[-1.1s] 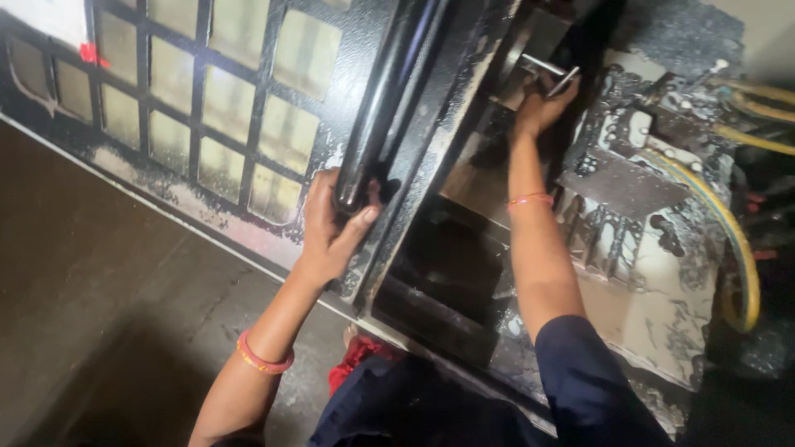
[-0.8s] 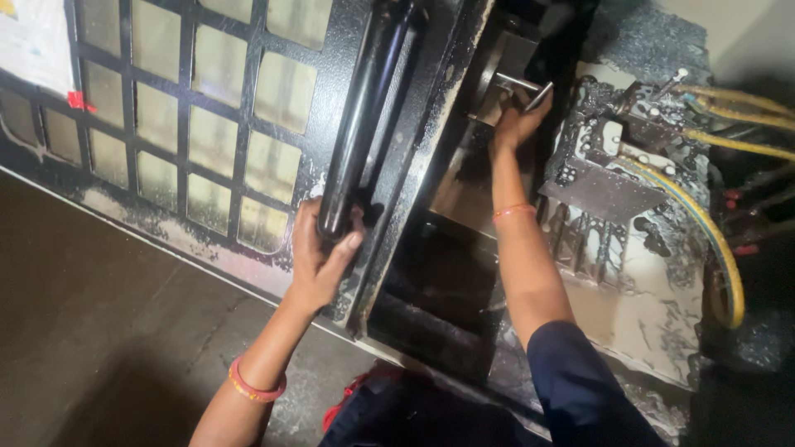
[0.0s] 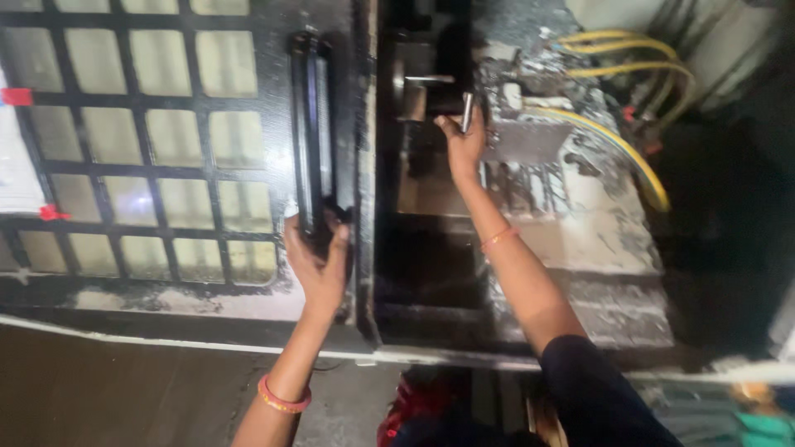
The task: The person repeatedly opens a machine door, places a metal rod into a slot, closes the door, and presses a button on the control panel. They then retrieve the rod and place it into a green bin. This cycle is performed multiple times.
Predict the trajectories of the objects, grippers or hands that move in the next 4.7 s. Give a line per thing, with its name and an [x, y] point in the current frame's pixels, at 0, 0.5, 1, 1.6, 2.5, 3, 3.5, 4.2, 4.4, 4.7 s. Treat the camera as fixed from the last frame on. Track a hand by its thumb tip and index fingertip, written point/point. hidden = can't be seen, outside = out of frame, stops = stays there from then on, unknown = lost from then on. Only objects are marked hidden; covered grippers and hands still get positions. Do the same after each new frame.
black sliding machine door with grid window: [161, 168] [213, 152] [344, 151] [427, 157] [477, 263] stops
shiny metal rod: [467, 113] [794, 297] outside outside outside outside [621, 439] [477, 426] [469, 421] [465, 415]
left hand: [344, 227]/[321, 215] [348, 211]/[317, 194] [510, 217]/[491, 203] [698, 252]/[666, 203] [532, 411]/[536, 385] [424, 415]/[427, 401] [427, 423]/[443, 406] [429, 397]/[472, 383] [434, 411]/[476, 395] [434, 408]/[476, 395]
right hand: [438, 112]/[464, 89] [785, 250]/outside outside outside outside outside [602, 442]/outside [481, 435]/[472, 435] [473, 433]/[468, 426] [476, 434]/[472, 403]

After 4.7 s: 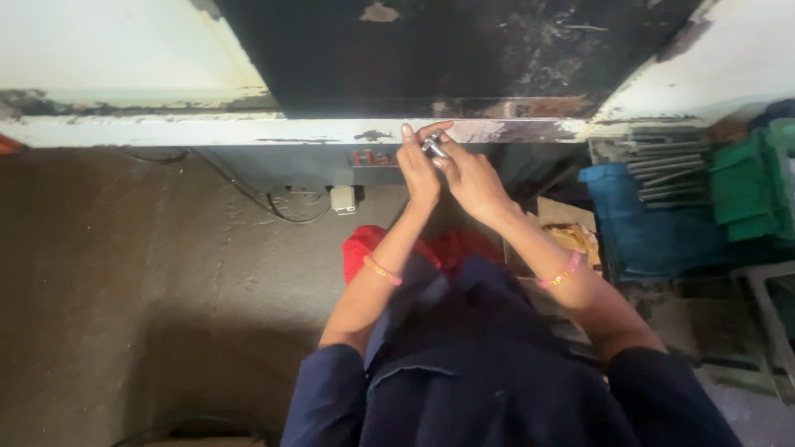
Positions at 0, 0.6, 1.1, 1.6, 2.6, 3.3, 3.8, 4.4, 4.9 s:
shiny metal rod: [436, 149] outside outside outside hidden hidden hidden hidden hidden
U-shaped flat metal gauge: [427, 148] [518, 195] [600, 225] [645, 242] [645, 242] [645, 242] hidden hidden hidden
left hand: [402, 129]/[446, 125] [504, 162]/[528, 190] [619, 194]/[611, 216] [629, 212]/[613, 220] [394, 172]/[400, 171] [331, 169]/[346, 163] [335, 109]/[355, 102] outside outside
right hand: [448, 164]/[443, 138] outside [790, 290]/outside outside outside outside outside outside outside

